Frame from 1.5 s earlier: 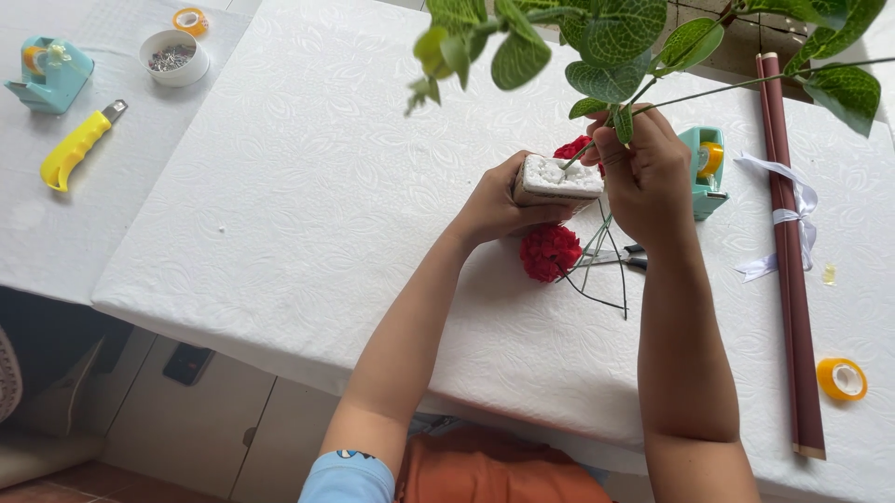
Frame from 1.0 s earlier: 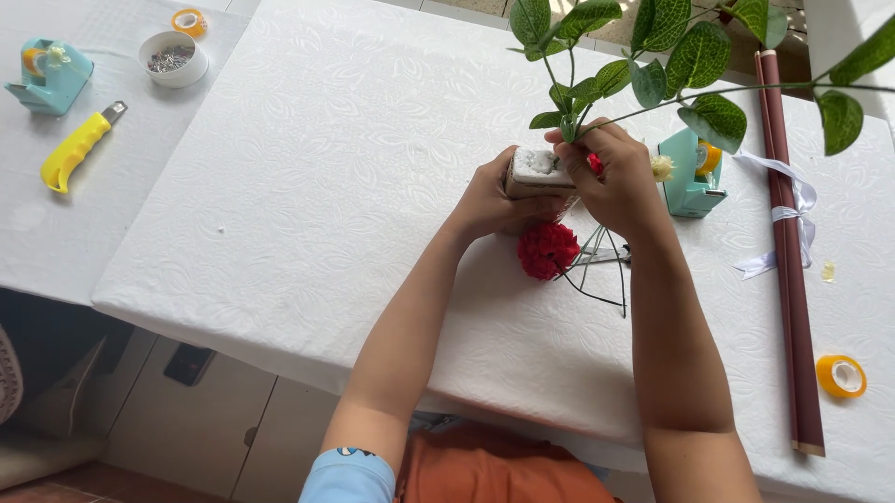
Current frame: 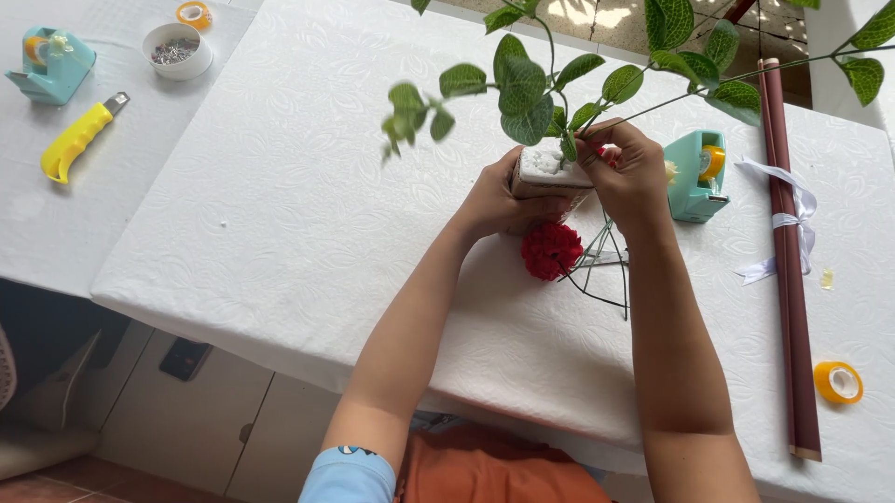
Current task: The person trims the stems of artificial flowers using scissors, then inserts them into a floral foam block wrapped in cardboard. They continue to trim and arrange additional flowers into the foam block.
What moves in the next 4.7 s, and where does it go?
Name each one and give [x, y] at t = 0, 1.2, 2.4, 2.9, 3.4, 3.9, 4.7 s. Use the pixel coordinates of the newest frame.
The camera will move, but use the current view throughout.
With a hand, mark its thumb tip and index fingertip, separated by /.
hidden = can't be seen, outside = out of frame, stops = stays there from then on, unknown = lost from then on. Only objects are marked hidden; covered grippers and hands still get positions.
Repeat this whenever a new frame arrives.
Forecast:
cardboard-wrapped foam block: [550, 182] [546, 181] [516, 172] [521, 169] [514, 187] [504, 187] [504, 187]
green leafy branch: [573, 81] [582, 75] [465, 73] [478, 72] [492, 58] [493, 78] [493, 78]
bunch of cream flowers: [666, 173] [666, 173] [632, 179] [755, 122] [814, 106] [645, 196] [598, 180]
left hand: [567, 213]/[549, 169] [563, 213]/[545, 170] [533, 173]/[512, 137] [538, 172]/[508, 125] [523, 153]/[490, 140] [610, 224]/[607, 181] [612, 217]/[602, 200]
right hand: [570, 142]/[575, 138] [553, 146]/[573, 141] [602, 201]/[636, 232] [724, 165]/[732, 163] [753, 155]/[743, 127] [640, 240]/[646, 218] [609, 240]/[610, 229]

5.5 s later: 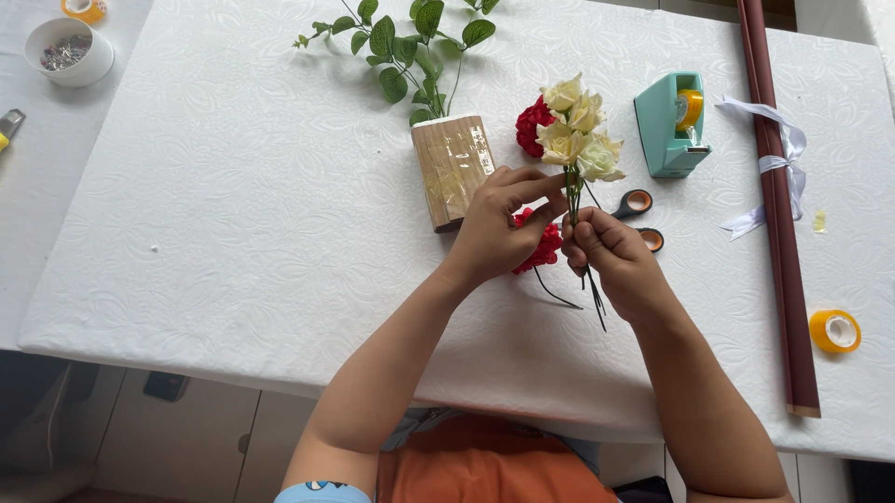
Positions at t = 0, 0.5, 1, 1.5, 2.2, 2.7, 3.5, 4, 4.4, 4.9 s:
bunch of cream flowers: [573, 156] [572, 157] [570, 156] [573, 155] [576, 150] [539, 140] [546, 89] [541, 98] [539, 64] [519, 53]
black and orange scissors: [622, 217] [622, 217] [622, 217] [622, 217] [622, 217] [622, 217] [610, 233] [666, 197] [594, 245] [591, 238]
left hand: [562, 203]/[576, 180] [550, 201]/[573, 180] [558, 200]/[568, 184] [564, 200]/[568, 189] [578, 209]/[571, 188] [558, 180]/[573, 168] [529, 166]/[531, 144] [537, 175]/[532, 140] [530, 168]/[522, 129] [525, 161]/[506, 130]
right hand: [579, 224]/[560, 238] [581, 224]/[565, 240] [583, 223]/[568, 239] [583, 217]/[566, 228] [583, 217]/[566, 221] [637, 212]/[625, 195] [648, 251]/[628, 219] [647, 246]/[654, 195] [652, 305]/[570, 268] [655, 286]/[572, 258]

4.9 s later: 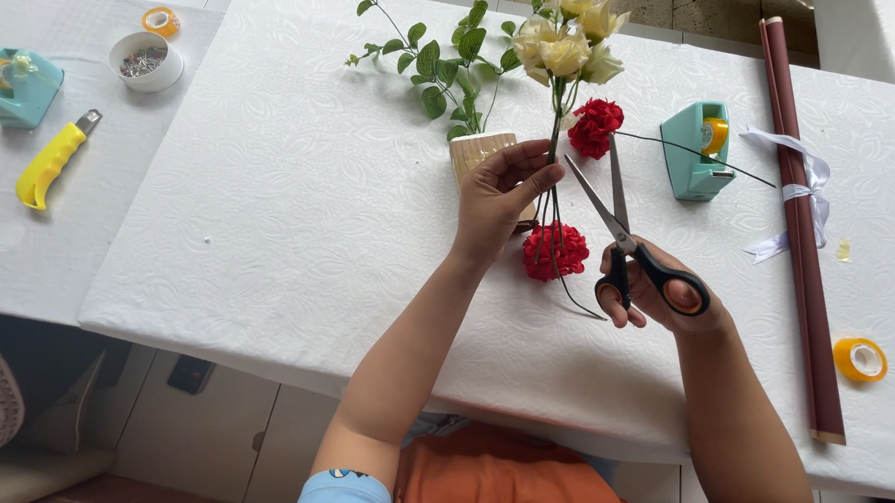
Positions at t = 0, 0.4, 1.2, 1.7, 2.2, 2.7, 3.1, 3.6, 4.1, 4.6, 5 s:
bunch of cream flowers: [562, 75] [621, 92] [616, 109] [614, 116] [607, 126] [600, 129] [597, 120] [595, 114] [627, 136] [682, 213] [658, 234]
black and orange scissors: [625, 243] [623, 245] [625, 221] [623, 226] [621, 232] [617, 237] [614, 236] [697, 224] [634, 255] [659, 238] [659, 238]
left hand: [562, 173]/[545, 144] [558, 164]/[555, 146] [541, 165]/[547, 149] [544, 172]/[552, 154] [541, 173]/[551, 159] [540, 175]/[550, 162] [536, 173]/[547, 157] [526, 165]/[532, 153] [556, 182]/[565, 172] [600, 233]/[610, 228] [623, 241]/[606, 237]
right hand: [684, 292]/[601, 266] [640, 307]/[604, 253] [630, 262]/[639, 223] [632, 268]/[637, 228] [630, 275]/[632, 231] [626, 280]/[625, 239] [619, 276]/[619, 235] [680, 272]/[694, 215] [657, 272]/[649, 263] [632, 228]/[625, 221] [632, 226]/[644, 227]

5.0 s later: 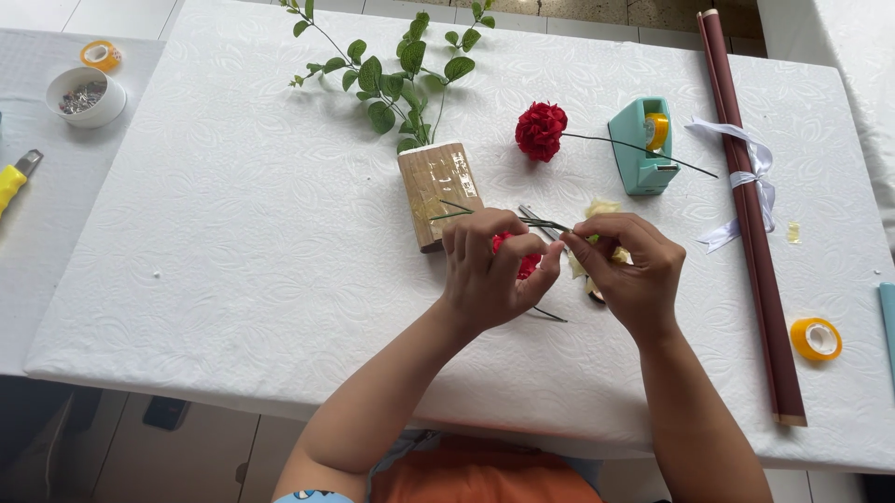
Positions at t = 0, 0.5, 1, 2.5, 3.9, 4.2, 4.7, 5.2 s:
bunch of cream flowers: [590, 238] [570, 269] [565, 267] [549, 276] [552, 290] [545, 307] [540, 319] [554, 308]
left hand: [556, 247]/[538, 245] [580, 272]/[572, 228] [574, 258]/[579, 212] [567, 248]/[570, 235] [569, 257]/[582, 263] [565, 265]/[579, 280] [566, 283]/[591, 298] [574, 272]/[599, 273]
right hand: [567, 231]/[578, 231] [579, 235]/[586, 230] [583, 236]/[585, 223] [597, 221]/[589, 220] [599, 222]/[595, 227] [598, 223]/[590, 230] [723, 183]/[724, 182] [807, 232]/[805, 227]

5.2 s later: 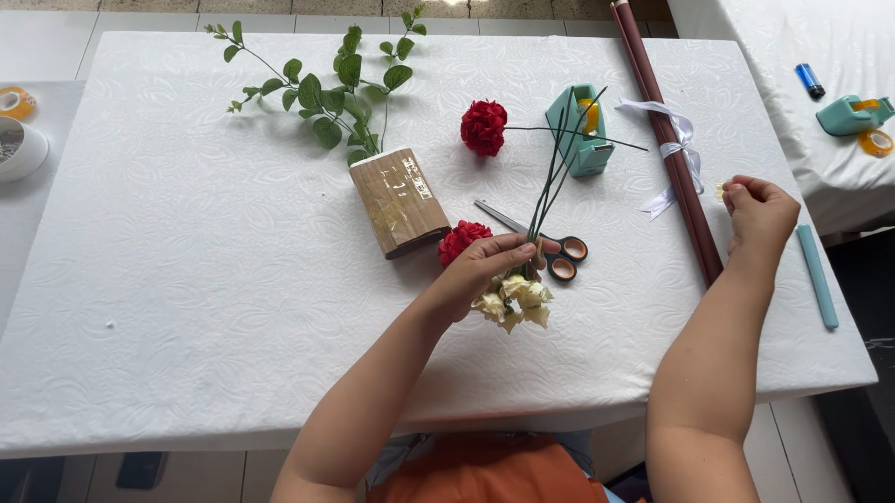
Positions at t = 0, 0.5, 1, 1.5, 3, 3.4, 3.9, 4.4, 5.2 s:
bunch of cream flowers: [519, 288] [518, 282] [517, 270] [520, 269] [506, 239] [472, 193] [501, 276] stops
small cream flower sprig: hidden hidden hidden hidden [577, 252] [589, 233] [573, 249] [558, 267] [549, 260]
green wire stem: hidden hidden hidden hidden [605, 165] [631, 152] [603, 161] [537, 194] [468, 229]
left hand: [532, 251]/[555, 249] [529, 248]/[553, 242] [530, 242]/[545, 230] [531, 242]/[533, 205] [471, 201]/[485, 192] [427, 182]/[443, 174] [507, 218]/[492, 184] [531, 241]/[531, 226] [530, 251]/[504, 247]
right hand: [734, 186]/[732, 182] [732, 196]/[723, 187] [721, 173]/[728, 166] [539, 221]/[535, 221] [581, 226]/[571, 227] [607, 209]/[595, 206] [580, 225]/[571, 225] [530, 252]/[530, 249] [535, 240]/[531, 231]

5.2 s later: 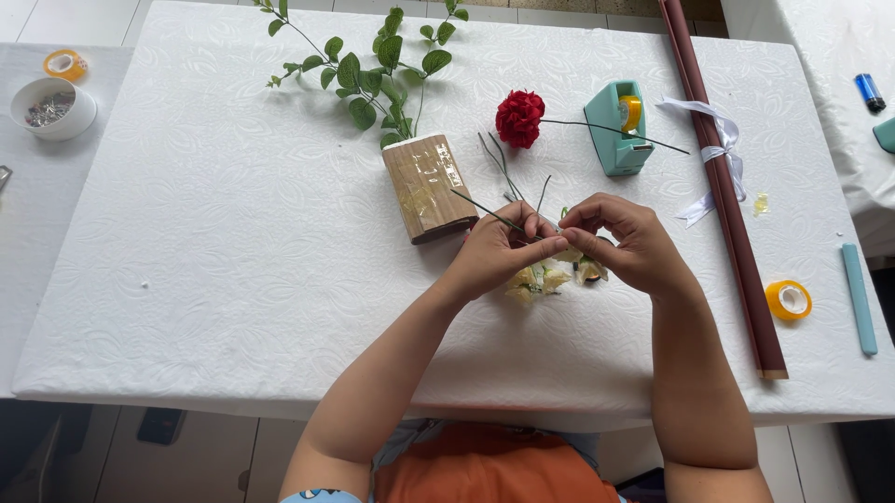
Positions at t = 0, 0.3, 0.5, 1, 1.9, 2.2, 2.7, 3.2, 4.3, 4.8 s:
small cream flower sprig: [582, 256] [587, 226] [640, 217] [625, 221] [616, 222] [617, 232] [614, 232] [614, 236] [609, 263] [612, 265]
green wire stem: [501, 218] [483, 211] [482, 214] [488, 221] [486, 220] [487, 222] [488, 224] [487, 225] [494, 244] [490, 227]
left hand: [563, 245]/[536, 238] [548, 221]/[519, 225] [550, 218]/[525, 220] [542, 215]/[547, 190] [541, 220]/[544, 193] [545, 223]/[547, 197] [547, 227]/[552, 202] [549, 230]/[555, 204] [559, 247]/[569, 222] [546, 235]/[554, 226]
right hand: [568, 234]/[565, 225] [605, 215]/[598, 192] [630, 193]/[631, 180] [606, 201]/[592, 197] [577, 224]/[568, 208] [582, 224]/[580, 211] [575, 226]/[572, 212] [575, 229]/[573, 215] [570, 244]/[577, 235] [569, 239]/[597, 227]

